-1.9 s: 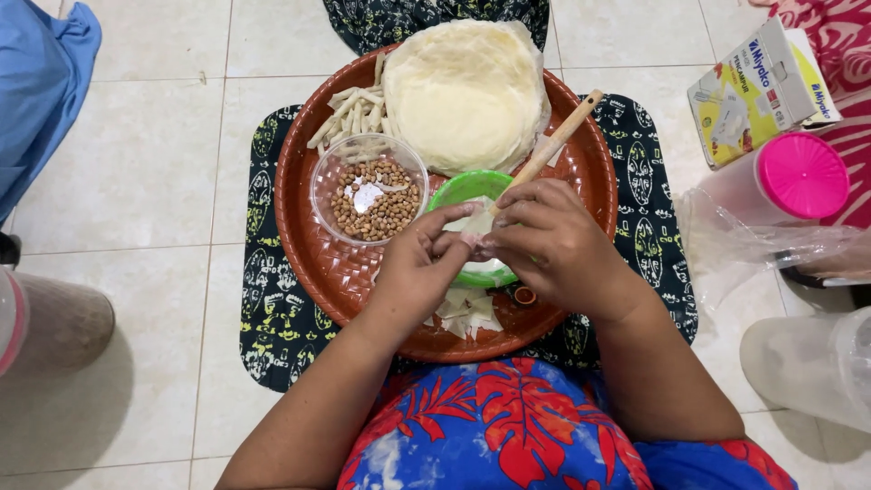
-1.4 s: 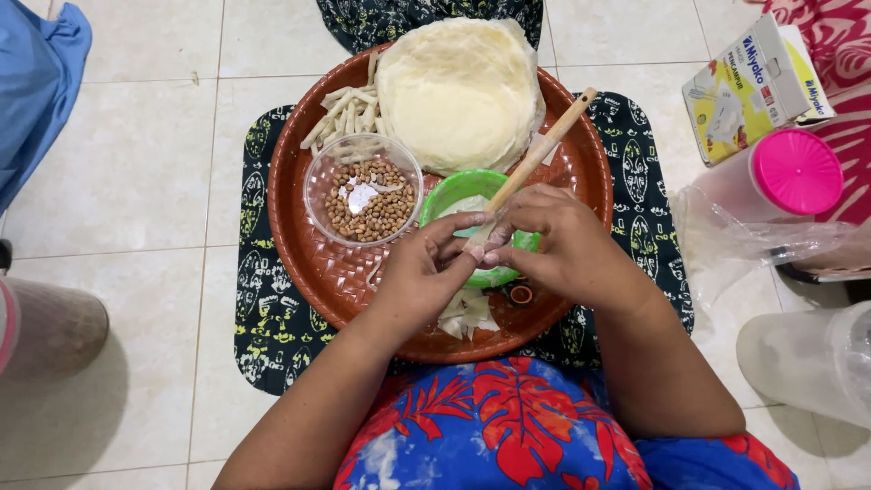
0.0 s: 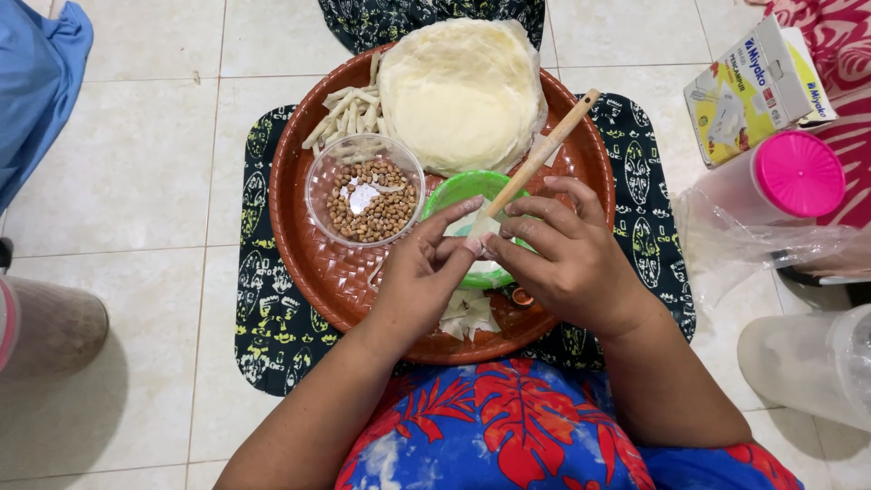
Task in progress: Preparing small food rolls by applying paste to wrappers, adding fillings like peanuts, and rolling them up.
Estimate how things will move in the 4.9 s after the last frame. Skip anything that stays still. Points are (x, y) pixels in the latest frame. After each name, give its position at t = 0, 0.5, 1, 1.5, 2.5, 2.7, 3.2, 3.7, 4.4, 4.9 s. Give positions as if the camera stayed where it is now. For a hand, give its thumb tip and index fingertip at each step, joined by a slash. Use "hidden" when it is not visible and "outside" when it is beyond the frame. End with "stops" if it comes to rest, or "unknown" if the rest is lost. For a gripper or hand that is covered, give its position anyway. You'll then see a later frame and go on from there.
small pastry wrapper roll: (480, 233) (480, 236) (472, 243) (472, 244) (473, 247) (472, 247) (471, 247) (465, 245) (476, 248) (482, 242)
left hand: (471, 253)/(476, 202) (470, 250)/(477, 201) (482, 262)/(479, 196) (484, 264)/(480, 203) (482, 264)/(477, 206) (480, 264)/(478, 206) (481, 262)/(478, 208) (477, 259)/(474, 203) (474, 271)/(478, 207) (472, 260)/(477, 200)
right hand: (488, 235)/(496, 243) (487, 236)/(492, 236) (483, 245)/(487, 239) (486, 245)/(487, 239) (490, 247)/(483, 238) (489, 248)/(484, 239) (489, 250)/(486, 243) (490, 255)/(482, 241) stops

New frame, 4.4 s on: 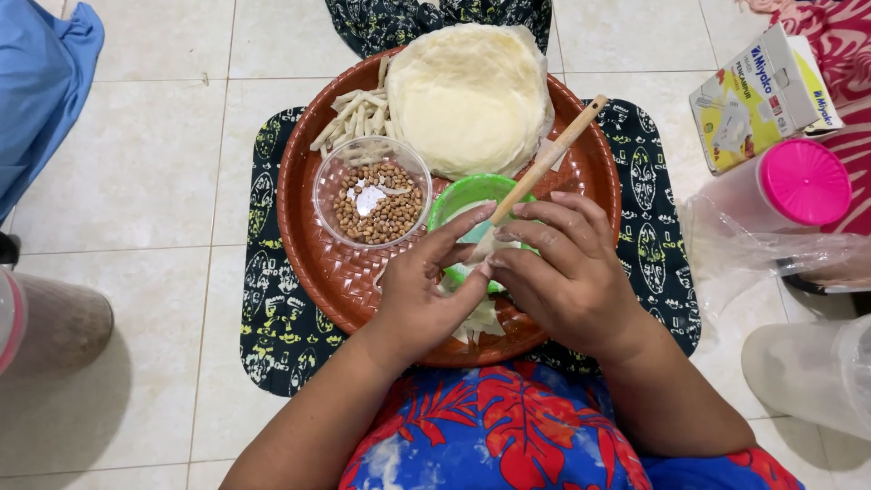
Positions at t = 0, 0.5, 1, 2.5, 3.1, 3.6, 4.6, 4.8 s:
wooden-handled teal pastry brush: (540, 167) (540, 167) (540, 167) (540, 167) (540, 167) (539, 169) (664, 236) (666, 246)
small pastry wrapper roll: (483, 250) (489, 244) (490, 243) (484, 248) (464, 228) (456, 229) (461, 221) (464, 222)
left hand: (480, 273)/(486, 210) (479, 262)/(485, 202) (475, 259)/(482, 200) (482, 262)/(450, 185) (478, 238)/(468, 229) (463, 237)/(451, 223) (463, 235)/(453, 199) (466, 237)/(462, 204)
right hand: (486, 257)/(492, 251) (492, 257)/(494, 257) (495, 256)/(499, 257) (498, 248)/(495, 247) (495, 244)/(487, 234) (559, 161)/(581, 135) (670, 243)/(724, 212) (676, 253)/(736, 228)

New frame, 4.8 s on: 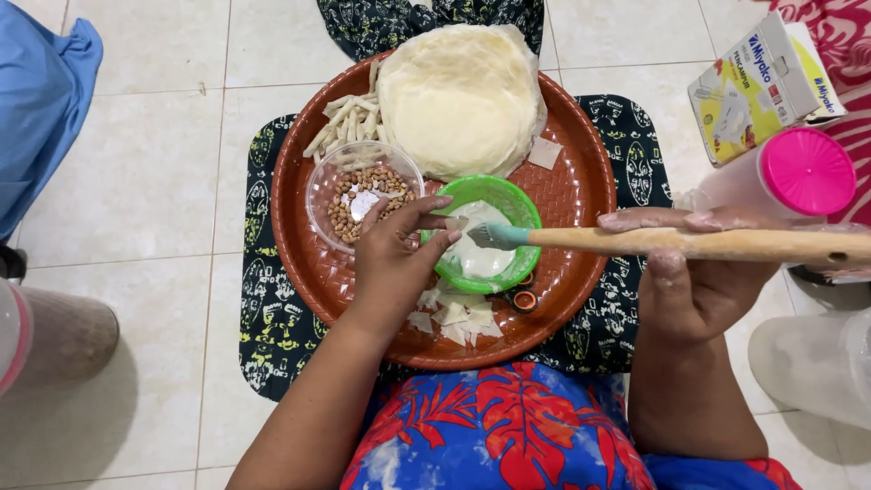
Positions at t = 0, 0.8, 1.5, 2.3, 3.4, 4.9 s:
wooden-handled teal pastry brush: (651, 242) (653, 248) (656, 247) (655, 245) (557, 193) (550, 191)
left hand: (455, 239)/(449, 206) (459, 242)/(452, 205) (458, 243)/(452, 204) (456, 244)/(452, 204) (455, 235)/(438, 192) (460, 247)/(443, 201)
right hand: (663, 248)/(721, 221) (662, 254)/(718, 233) (665, 253)/(724, 233) (655, 248)/(715, 227) (570, 175)/(580, 157) (479, 239)/(475, 227)

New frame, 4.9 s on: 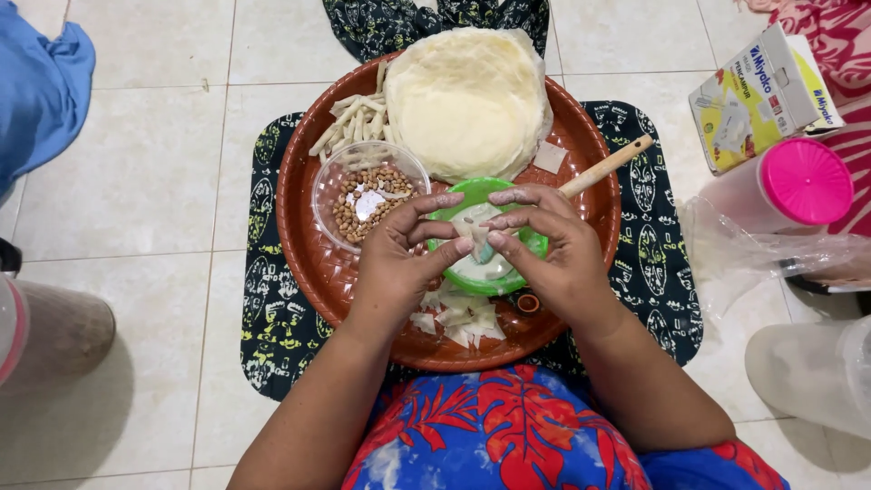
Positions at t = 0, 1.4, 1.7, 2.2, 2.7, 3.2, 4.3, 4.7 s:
small pastry wrapper roll: (475, 235) (464, 252) (466, 259) (476, 259) (482, 248) (474, 249) (348, 118) hidden
left hand: (469, 246)/(453, 201) (488, 270)/(464, 203) (490, 280)/(471, 209) (495, 284)/(478, 210) (491, 262)/(467, 202) (483, 267)/(460, 212) (336, 106)/(308, 51) (293, 141)/(292, 118)
right hand: (489, 239)/(485, 227) (483, 263)/(476, 253) (476, 273)/(476, 257) (487, 266)/(486, 253) (491, 258)/(487, 245) (489, 253)/(491, 251) (557, 254)/(559, 227) (542, 242)/(546, 225)

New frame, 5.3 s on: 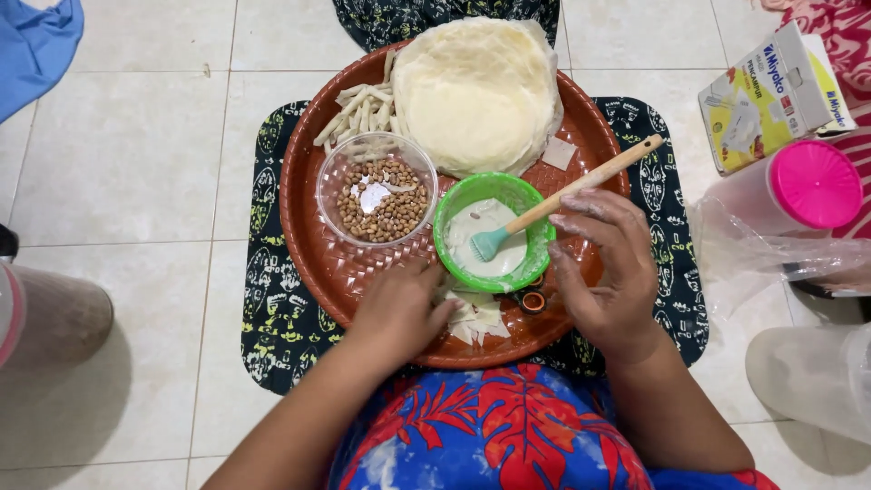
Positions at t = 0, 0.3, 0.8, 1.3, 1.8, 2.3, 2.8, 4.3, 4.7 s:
wooden-handled teal pastry brush: (566, 195) (566, 195) (572, 186) (569, 170) stops
green bowl of paste: (494, 231) (494, 231) (499, 223) (502, 213) stops
small pastry wrapper piece: (442, 290) (446, 289) (452, 287) (438, 291) (434, 286) (429, 285) (432, 289) (460, 238) (467, 241)
left hand: (452, 305)/(440, 286) (459, 302)/(446, 287) (447, 297)/(436, 281) (428, 298)/(431, 283) (435, 300)/(442, 286) (429, 297)/(441, 288) (430, 300)/(441, 289) (446, 247)/(443, 219) (453, 252)/(452, 215)
right hand: (548, 243)/(556, 220) (527, 251)/(525, 227) (488, 285)/(492, 271) (494, 250)/(497, 242) (372, 160)/(377, 156) (383, 177)/(372, 190) (370, 187)/(365, 194) (474, 249)/(474, 250) (478, 256)/(481, 260)

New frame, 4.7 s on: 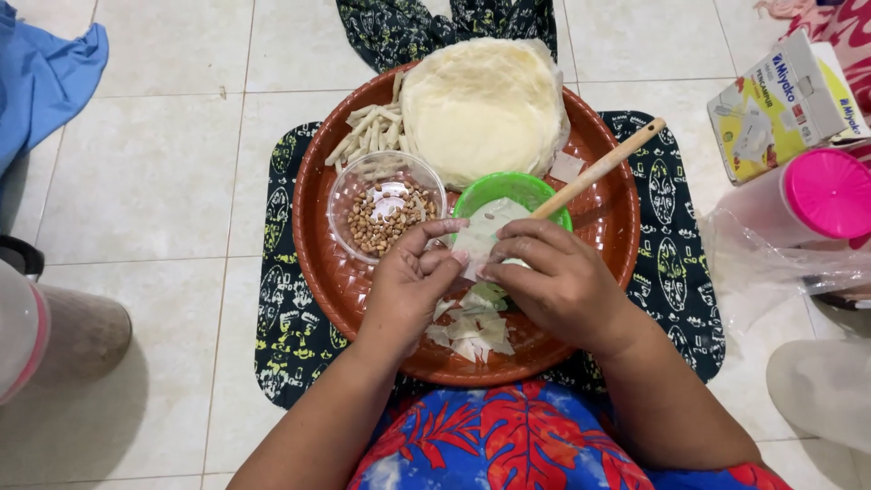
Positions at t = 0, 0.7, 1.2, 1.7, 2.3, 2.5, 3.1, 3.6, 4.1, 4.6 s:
small pastry wrapper piece: (474, 252) (481, 263) (479, 251) (475, 250) (474, 266) (474, 270) (473, 278) (475, 286) (473, 283) (483, 249)
left hand: (461, 261)/(459, 225) (473, 265)/(472, 222) (475, 268)/(468, 221) (470, 267)/(455, 213) (464, 270)/(464, 212) (463, 272)/(466, 215) (485, 295)/(471, 213) (477, 302)/(474, 219) (477, 298)/(476, 210) (495, 265)/(488, 254)
right hand: (486, 266)/(489, 270) (495, 271)/(499, 267) (495, 264)/(493, 259) (487, 257)/(493, 261) (491, 261)/(493, 266) (491, 264)/(492, 266) (494, 268)/(490, 261) (507, 269)/(491, 243) (493, 284)/(496, 279) (498, 256)/(502, 255)

